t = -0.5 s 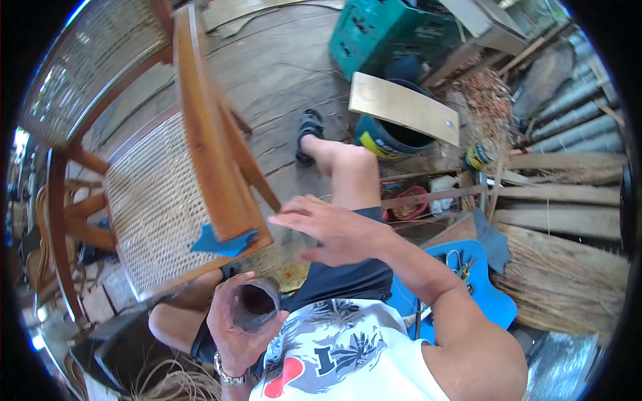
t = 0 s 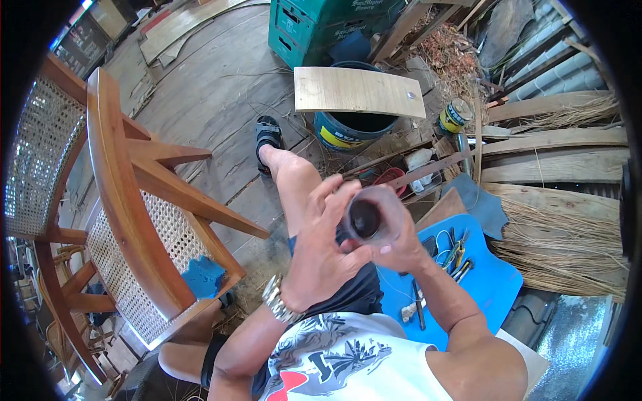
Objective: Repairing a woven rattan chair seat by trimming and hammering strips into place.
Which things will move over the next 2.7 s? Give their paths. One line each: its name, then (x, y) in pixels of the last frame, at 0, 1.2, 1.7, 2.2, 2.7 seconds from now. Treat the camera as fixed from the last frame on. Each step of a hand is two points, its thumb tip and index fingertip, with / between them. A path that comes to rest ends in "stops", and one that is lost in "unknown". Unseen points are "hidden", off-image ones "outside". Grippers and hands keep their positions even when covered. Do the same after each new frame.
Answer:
small plastic cup with dark liquid: (368, 218) (362, 99) stops
blue cloth: (204, 277) (204, 277) (203, 275) (221, 270) (156, 327)
left hand: (382, 252)/(348, 181) (193, 342)/(198, 340) (165, 336)/(169, 321) (164, 339)/(155, 311) (163, 339)/(152, 314)
right hand: (348, 245)/(358, 195) (388, 111)/(389, 113) (217, 290)/(182, 279) (229, 280)/(213, 287) (156, 333)/(152, 336)

